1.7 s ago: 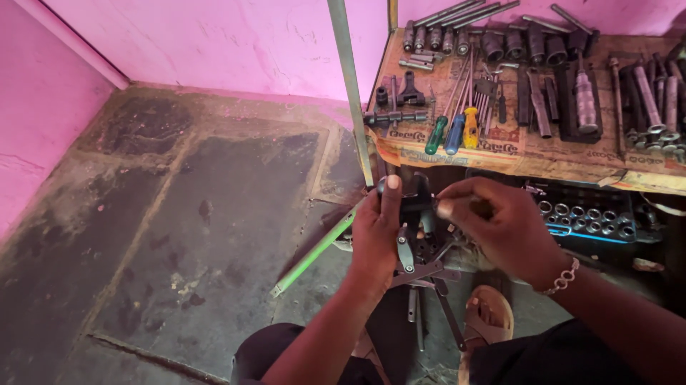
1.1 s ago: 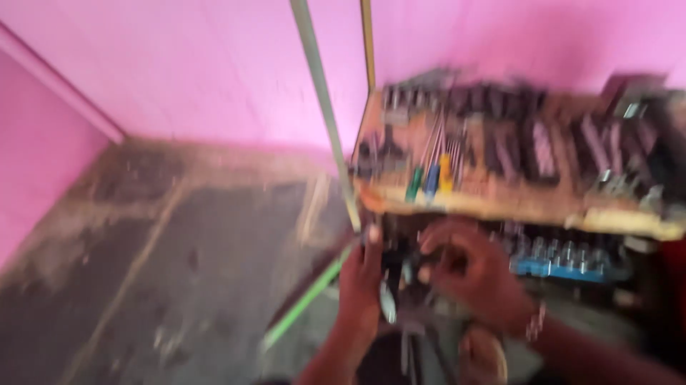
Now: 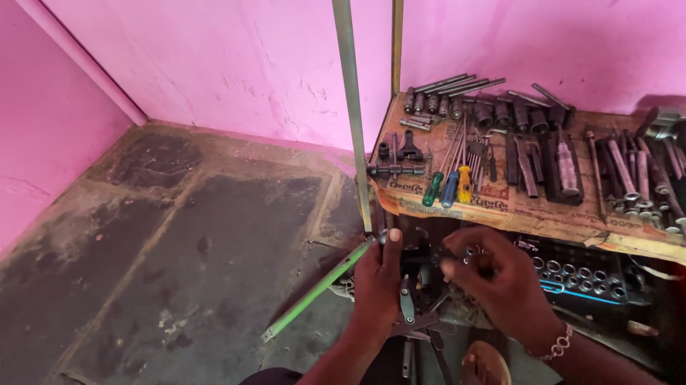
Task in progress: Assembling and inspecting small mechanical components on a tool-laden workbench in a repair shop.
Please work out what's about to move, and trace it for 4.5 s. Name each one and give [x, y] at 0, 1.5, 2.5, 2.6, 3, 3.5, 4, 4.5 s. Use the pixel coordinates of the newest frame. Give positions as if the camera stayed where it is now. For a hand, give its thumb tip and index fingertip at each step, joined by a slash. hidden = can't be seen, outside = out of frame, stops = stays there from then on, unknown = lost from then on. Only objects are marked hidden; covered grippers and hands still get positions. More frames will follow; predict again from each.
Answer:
right hand: [450, 273]/[462, 252] [450, 273]/[459, 253] [455, 271]/[462, 257] [454, 269]/[457, 246] [459, 262]/[462, 255] [458, 271]/[458, 256] [454, 269]/[452, 250] [450, 272]/[452, 254]

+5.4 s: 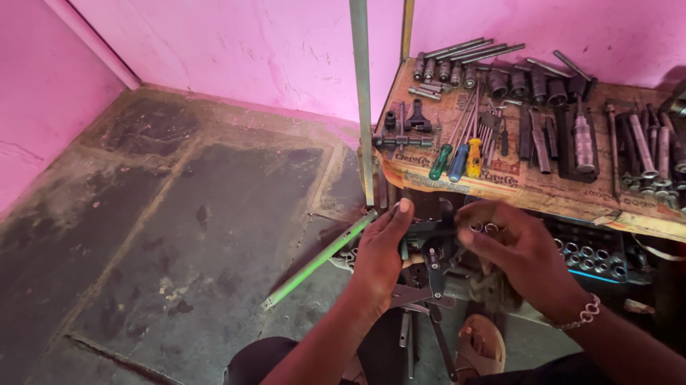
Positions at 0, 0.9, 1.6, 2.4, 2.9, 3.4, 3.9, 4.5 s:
black clamp bracket with mounting arm: [431, 231] [443, 216] [438, 221] [443, 222] stops
left hand: [402, 202]/[425, 212] [443, 237]/[421, 197] [425, 225]/[411, 197] [427, 234]/[414, 202] [426, 235]/[413, 206] [428, 238]/[415, 212] stops
right hand: [466, 245]/[467, 220] [491, 227]/[483, 205] [478, 228]/[470, 220] [474, 227]/[474, 215] [482, 227]/[478, 221] [483, 221]/[477, 206] [479, 232]/[479, 210] [477, 231]/[477, 206]

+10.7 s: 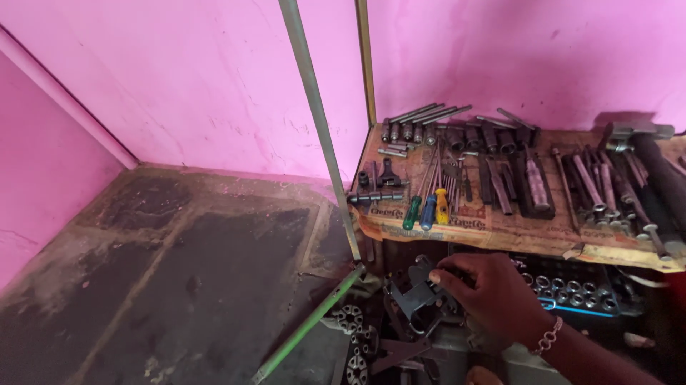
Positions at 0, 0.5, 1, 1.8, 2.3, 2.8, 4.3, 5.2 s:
black clamp bracket with mounting arm: [416, 294] [415, 296] [425, 267] [404, 276] stops
right hand: [432, 276]/[438, 270] [435, 281]/[439, 274] [452, 253]/[453, 249] [438, 281]/[437, 270] [434, 272]/[435, 274] [439, 276]/[433, 269] [439, 285]/[439, 263] [439, 277]/[432, 268]

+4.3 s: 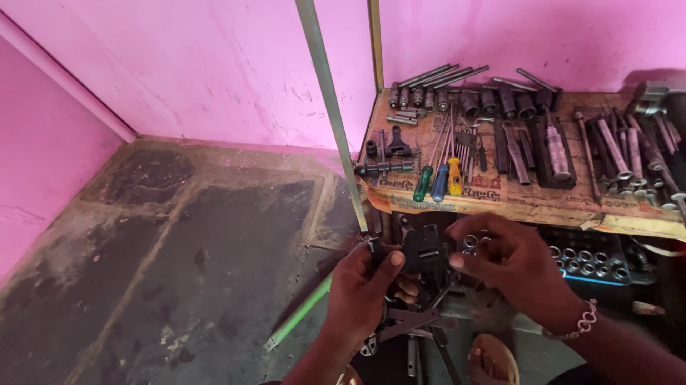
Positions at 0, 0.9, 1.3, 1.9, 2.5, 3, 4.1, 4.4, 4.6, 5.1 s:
right hand: [457, 261]/[457, 239] [457, 253]/[449, 243] [463, 258]/[458, 248] [449, 251]/[448, 229] [452, 253]/[450, 246] [458, 246]/[450, 242] [453, 256]/[450, 245] [454, 264]/[450, 242] [454, 255]/[449, 246] [459, 253]/[450, 242]

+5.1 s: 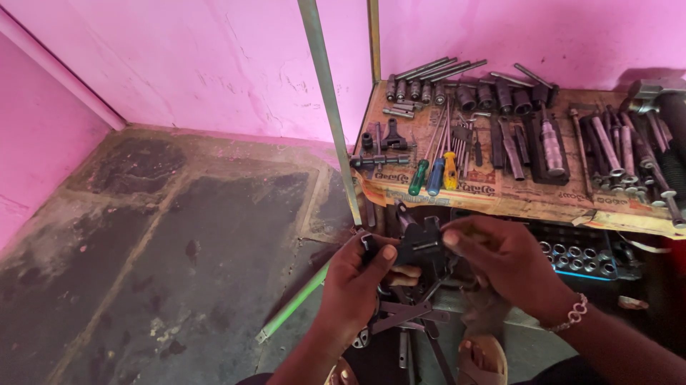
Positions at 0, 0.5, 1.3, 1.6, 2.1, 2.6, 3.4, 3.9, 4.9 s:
right hand: [455, 245]/[446, 234] [459, 235]/[452, 229] [454, 240]/[449, 225] [454, 238]/[447, 229] [460, 250]/[454, 229] [455, 243]/[449, 229] [456, 243]/[449, 233] [459, 238]/[454, 222] [458, 251]/[455, 221]

